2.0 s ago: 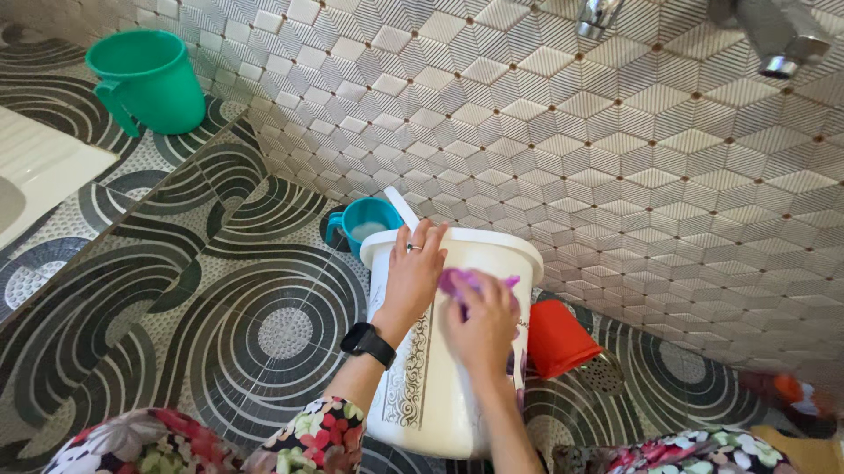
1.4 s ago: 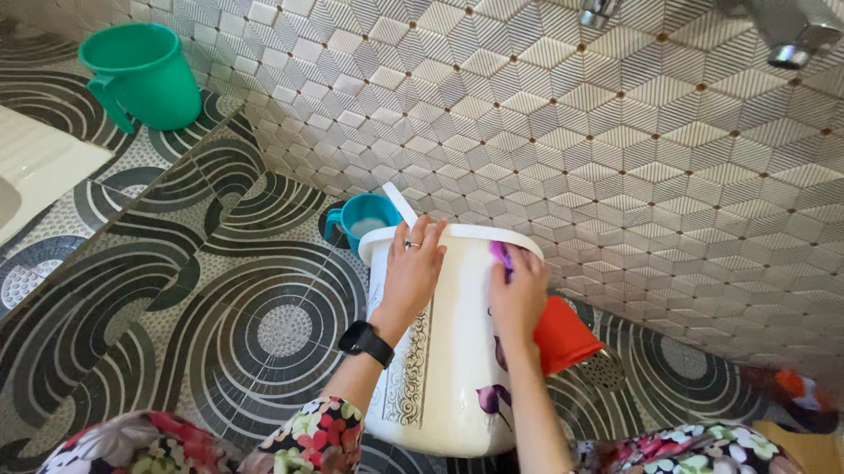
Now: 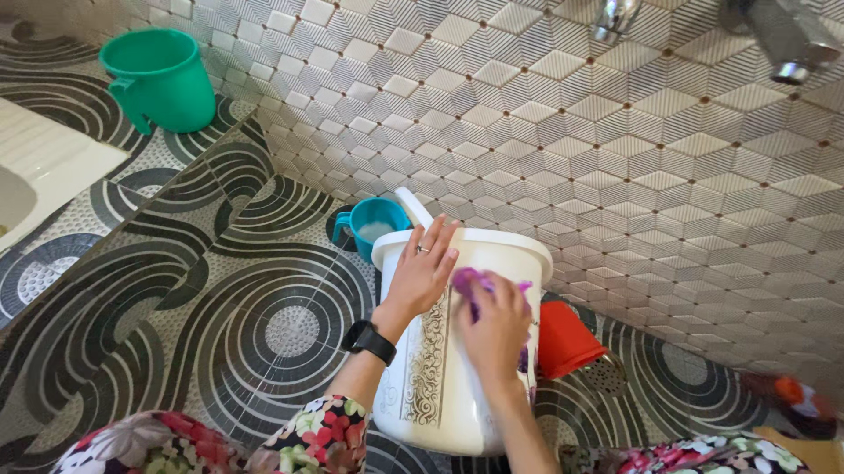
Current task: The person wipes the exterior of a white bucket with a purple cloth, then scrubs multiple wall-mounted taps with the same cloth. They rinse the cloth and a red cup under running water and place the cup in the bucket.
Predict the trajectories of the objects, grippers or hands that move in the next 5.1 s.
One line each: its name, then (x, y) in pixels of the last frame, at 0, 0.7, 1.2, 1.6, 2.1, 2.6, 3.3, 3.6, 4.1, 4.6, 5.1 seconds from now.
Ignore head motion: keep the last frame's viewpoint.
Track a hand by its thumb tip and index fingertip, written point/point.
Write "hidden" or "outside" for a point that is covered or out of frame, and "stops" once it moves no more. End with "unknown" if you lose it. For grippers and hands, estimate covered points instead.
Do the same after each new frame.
white plastic bucket: (456, 340) (448, 341) (456, 347) (447, 332) (439, 302) (427, 312) (463, 246) stops
purple cloth: (475, 284) (497, 299) (589, 300) (549, 282) (535, 333) (575, 355) outside outside outside outside outside
left hand: (454, 254)/(453, 223) (386, 234)/(396, 232) (398, 249)/(431, 250) (394, 311)/(411, 310) (341, 323)/(359, 311) (328, 338)/(339, 336) (604, 71)/(566, 61) (588, 79)/(575, 95) (587, 77)/(573, 83) (591, 72)/(566, 74) (602, 66)/(571, 69)
right hand: (464, 299)/(470, 279) (492, 312)/(500, 288) (583, 310)/(600, 285) (548, 301)/(556, 270) (538, 330)/(545, 307) (575, 358)/(581, 360) outside outside outside outside outside

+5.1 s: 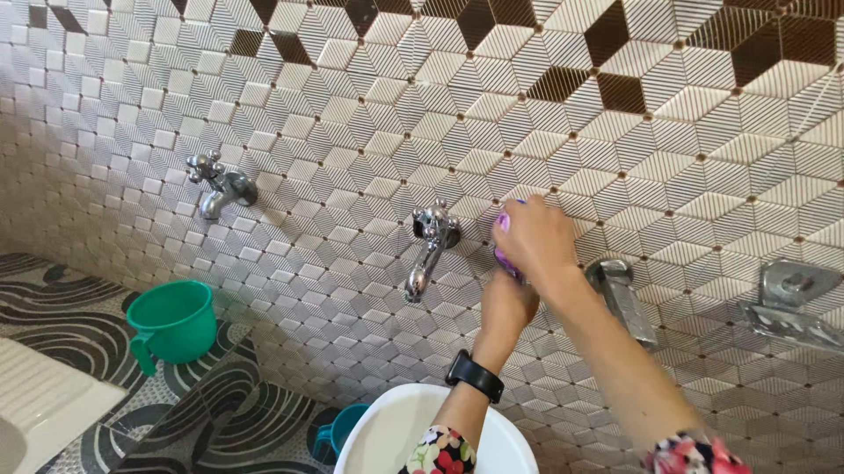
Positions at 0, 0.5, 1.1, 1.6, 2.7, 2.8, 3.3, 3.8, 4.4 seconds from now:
purple cloth: (506, 244) (543, 243) (526, 306) (513, 331) (507, 284) (493, 301) (450, 212) (450, 253) (260, 192)
left hand: (534, 283)/(514, 279) (539, 279)/(524, 278) (450, 283)/(445, 245) (444, 256)/(420, 256) (444, 257)/(426, 262) (445, 257)/(427, 263) (446, 259)/(427, 262) (419, 309)/(416, 254) (255, 220)/(251, 178)
right hand: (500, 225)/(509, 212) (559, 210)/(535, 210) (516, 273)/(514, 284) (533, 300)/(506, 289) (492, 304)/(517, 288) (487, 310)/(504, 284) (431, 189)/(438, 199) (439, 251)/(454, 240) (296, 185)/(301, 146)

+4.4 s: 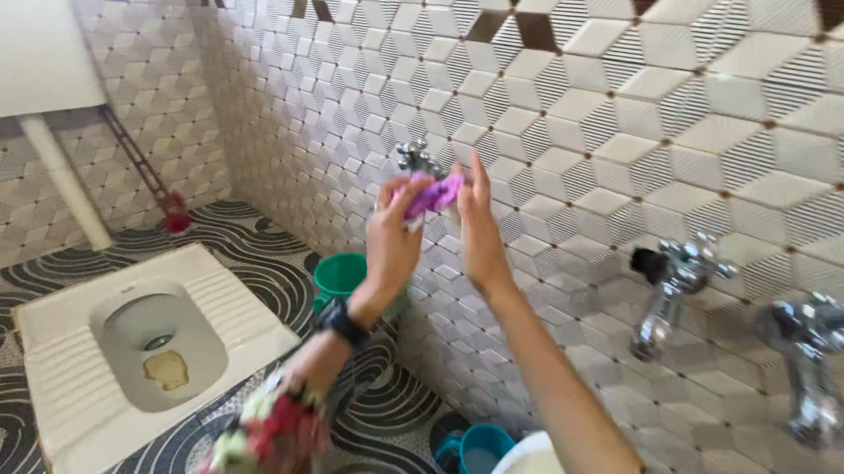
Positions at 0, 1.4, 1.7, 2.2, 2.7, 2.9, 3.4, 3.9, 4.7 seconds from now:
purple cloth: (433, 195) (425, 161) (413, 182) (407, 288) (445, 317) (450, 291) (630, 299) (623, 259) (624, 241)
chrome cross-shaped tap handle: (413, 155) (414, 139) (402, 158) (421, 158) (395, 157) stops
left hand: (421, 221)/(428, 182) (423, 151)/(420, 146) (419, 203)/(403, 172) (394, 282)/(393, 273) (446, 299)/(447, 284) (442, 282)/(459, 265) (540, 256)/(553, 241) (598, 289)/(576, 295) (603, 287)/(574, 290)
right hand: (470, 193)/(478, 156) (406, 144)/(412, 127) (399, 185)/(400, 149) (419, 164)/(417, 148) (393, 240)/(405, 192) (426, 304)/(438, 264) (615, 293)/(639, 279) (618, 269)/(629, 251) (616, 270)/(630, 243)

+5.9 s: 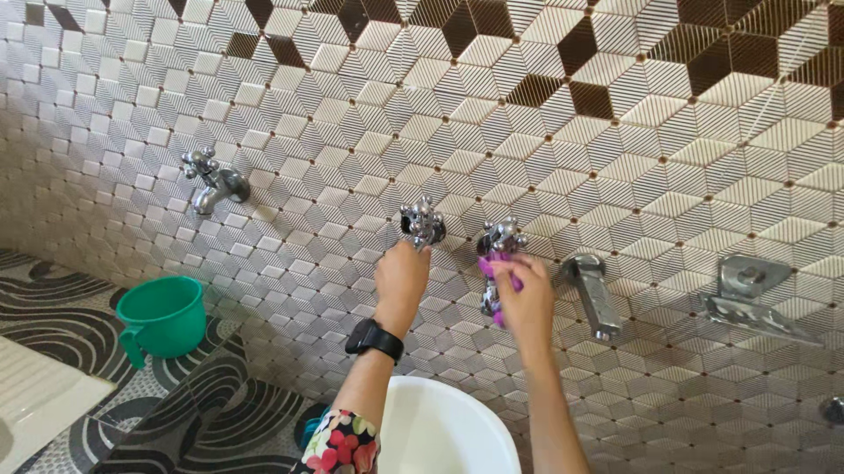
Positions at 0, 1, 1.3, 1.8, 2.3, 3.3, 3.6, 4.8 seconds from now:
purple cloth: (498, 278) (538, 94) (540, 80) (487, 132) (552, 111) (526, 79) (426, 163) (497, 274)
right hand: (497, 272)/(495, 264) (520, 132)/(504, 94) (522, 118)/(498, 94) (501, 158)/(468, 138) (543, 151)/(533, 113) (518, 109)/(490, 80) (442, 176)/(408, 177) (485, 270)/(499, 248)

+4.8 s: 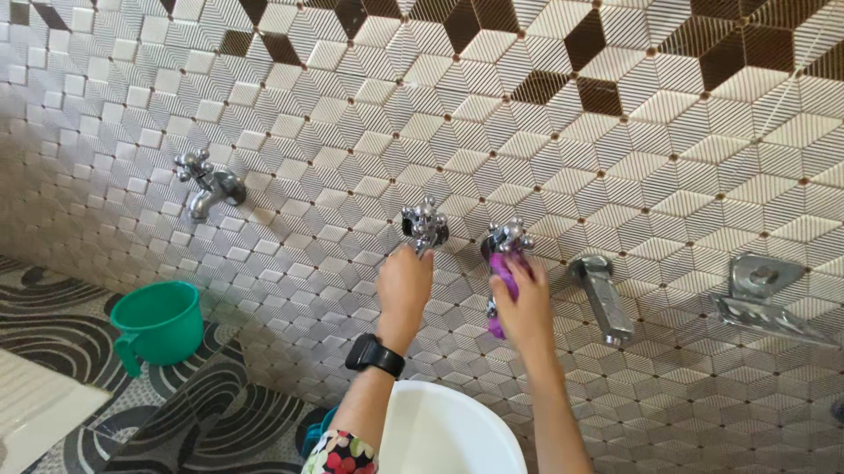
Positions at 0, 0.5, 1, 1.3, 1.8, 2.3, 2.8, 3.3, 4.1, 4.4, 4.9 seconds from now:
purple cloth: (504, 280) (492, 265) (492, 265) (500, 296) (494, 224) (538, 263) (510, 268) (502, 279) (421, 247) (404, 268) (408, 330)
left hand: (431, 253)/(412, 263) (429, 251)/(411, 261) (430, 250)/(413, 261) (430, 251)/(412, 262) (430, 250)/(412, 259) (430, 249)/(412, 259) (429, 248)/(412, 259) (421, 245)/(413, 257) (436, 252)/(409, 239) (435, 245)/(417, 252) (423, 335)/(404, 322)
right hand: (492, 276)/(506, 254) (480, 282)/(488, 260) (480, 285)/(490, 269) (495, 316)/(497, 293) (487, 239)/(504, 222) (519, 200)/(519, 241) (520, 248)/(513, 255) (498, 300)/(505, 281) (482, 287)/(491, 263) (474, 294)/(484, 274) (452, 328)/(472, 287)

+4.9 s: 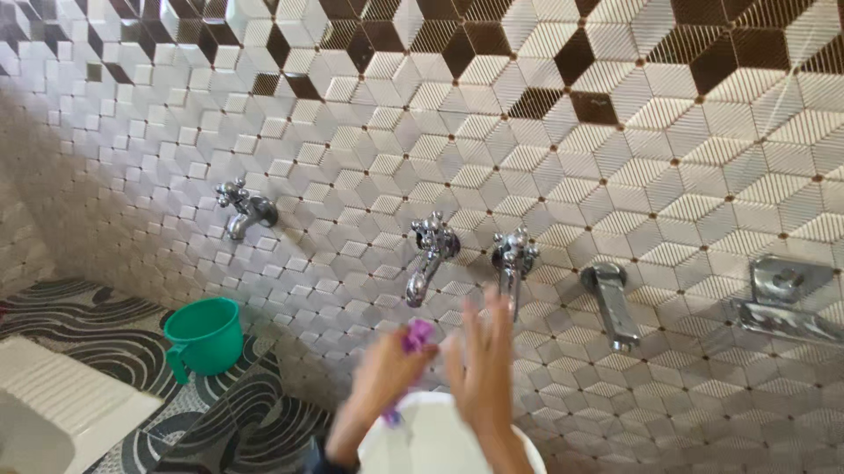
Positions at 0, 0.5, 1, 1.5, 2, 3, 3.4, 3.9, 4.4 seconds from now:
purple cloth: (415, 345) (453, 305) (446, 247) (433, 281) (439, 241) (434, 238) (415, 253) (435, 253) (535, 340)
left hand: (428, 349)/(412, 338) (428, 315)/(418, 293) (429, 273)/(412, 266) (417, 294)/(404, 269) (367, 356)/(365, 336) (362, 356)/(362, 336) (367, 355)/(368, 337) (398, 352)/(376, 311) (494, 338)/(513, 300)
right hand: (450, 339)/(468, 299) (445, 313)/(462, 291) (442, 270)/(444, 242) (431, 304)/(430, 283) (446, 247)/(452, 225) (417, 203)/(426, 210) (402, 211)/(421, 213) (446, 225)/(455, 213) (535, 318)/(532, 296)

